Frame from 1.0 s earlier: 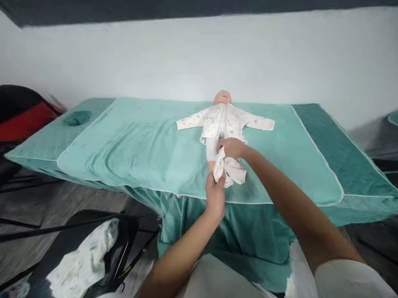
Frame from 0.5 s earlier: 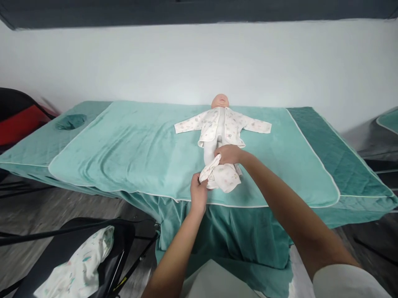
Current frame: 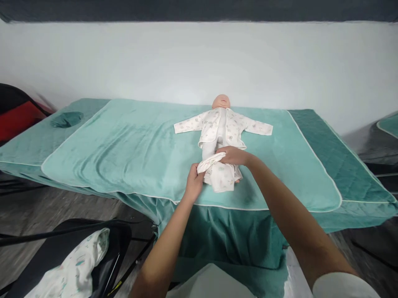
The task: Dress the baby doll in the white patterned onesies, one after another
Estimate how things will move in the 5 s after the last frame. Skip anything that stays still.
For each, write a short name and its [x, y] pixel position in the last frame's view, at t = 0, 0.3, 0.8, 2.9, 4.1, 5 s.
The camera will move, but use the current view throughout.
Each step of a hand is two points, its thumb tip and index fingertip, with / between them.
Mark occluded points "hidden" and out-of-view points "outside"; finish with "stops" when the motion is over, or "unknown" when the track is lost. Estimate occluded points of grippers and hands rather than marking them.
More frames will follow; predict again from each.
white patterned baby pants: [220, 172] [215, 171] [214, 165] [215, 165] [215, 158] [218, 157]
left hand: [204, 169]/[203, 168] [200, 161]/[200, 159] [200, 154]/[200, 155] [202, 153]/[201, 160] [196, 140]/[197, 142] [205, 144]/[206, 137]
right hand: [220, 162]/[217, 160] [218, 166]/[214, 160] [216, 157]/[211, 152] unknown

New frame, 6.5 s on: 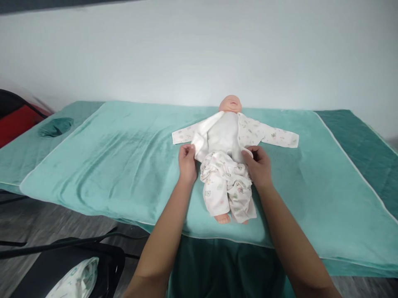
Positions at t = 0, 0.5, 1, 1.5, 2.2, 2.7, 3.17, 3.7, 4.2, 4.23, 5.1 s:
left hand: [195, 146]/[194, 149] [185, 145]/[182, 143] [182, 149]/[178, 144] [183, 154]/[178, 147] [207, 153]/[208, 159] [204, 155]/[207, 160] [213, 174]/[213, 172] [213, 169]/[211, 170] [208, 147]/[207, 148] [209, 147]/[208, 149] [212, 172]/[209, 161]
right hand: [244, 152]/[247, 152] [282, 148]/[287, 149] [301, 160]/[302, 155] [295, 163]/[295, 150] [259, 168]/[256, 169] [246, 170]/[249, 172] [248, 184]/[246, 178] [248, 173]/[254, 173] [246, 148]/[251, 152] [246, 147]/[251, 152] [247, 172]/[249, 169]

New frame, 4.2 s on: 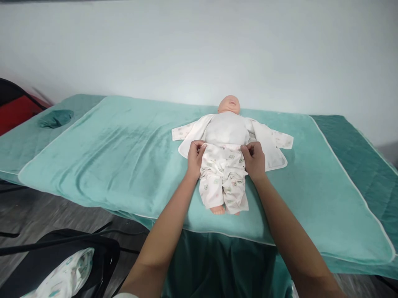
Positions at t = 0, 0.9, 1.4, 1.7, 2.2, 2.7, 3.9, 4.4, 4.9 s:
white patterned baby pants: [223, 175] [223, 180] [224, 177] [223, 176] [226, 176] [227, 176] [224, 174] [221, 167] [224, 171]
left hand: [207, 144]/[205, 146] [208, 168]/[206, 158] [209, 169]/[208, 158] [207, 166]/[209, 155] [208, 166]/[205, 160] [207, 154]/[203, 153] [216, 146]/[211, 146] [205, 133]/[202, 135] [215, 138]/[213, 136]
right hand: [242, 146]/[246, 150] [242, 169]/[244, 167] [242, 164]/[244, 166] [241, 161]/[245, 164] [245, 152]/[248, 159] [247, 151]/[245, 151] [239, 144]/[242, 146] [239, 134]/[240, 136] [237, 142]/[241, 140]

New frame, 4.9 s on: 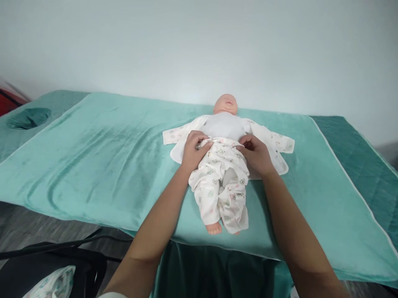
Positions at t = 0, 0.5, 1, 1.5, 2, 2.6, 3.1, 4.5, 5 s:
left hand: [212, 143]/[209, 141] [209, 127]/[205, 130] [208, 126]/[205, 130] [202, 124]/[199, 127] [205, 132]/[203, 136] [206, 136]/[208, 141] [207, 134]/[209, 141] unknown
right hand: [236, 147]/[240, 145] [237, 134]/[241, 134] [233, 131]/[238, 135] [232, 123]/[236, 128] [238, 132]/[244, 140] [240, 142]/[241, 147] [240, 142]/[244, 144] [238, 144]/[237, 137] [239, 139]/[238, 136]

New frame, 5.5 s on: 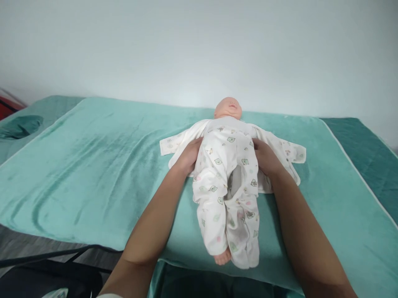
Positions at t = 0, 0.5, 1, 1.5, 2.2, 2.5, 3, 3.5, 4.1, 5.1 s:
white patterned baby pants: [226, 190] [228, 192] [227, 193] [228, 189] [225, 188] [225, 188] [224, 190] [221, 189] [222, 186] [223, 182]
left hand: [211, 143]/[213, 139] [214, 154]/[216, 142] [207, 138]/[211, 143] [208, 139]/[211, 140] [204, 141]/[206, 137] [203, 140]/[206, 136] [220, 130]/[218, 129] [217, 128]/[208, 131] [213, 124]/[211, 125] [203, 141]/[210, 131]

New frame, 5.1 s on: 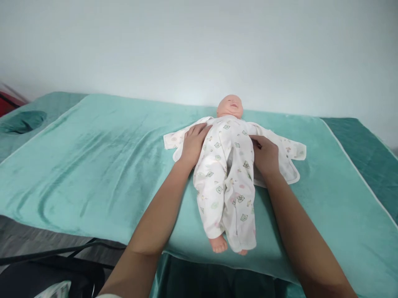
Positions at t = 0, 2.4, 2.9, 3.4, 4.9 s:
right hand: [252, 142]/[245, 137] [241, 143]/[239, 141] [243, 143]/[242, 144] [247, 141]/[245, 140] [227, 119]/[234, 119]

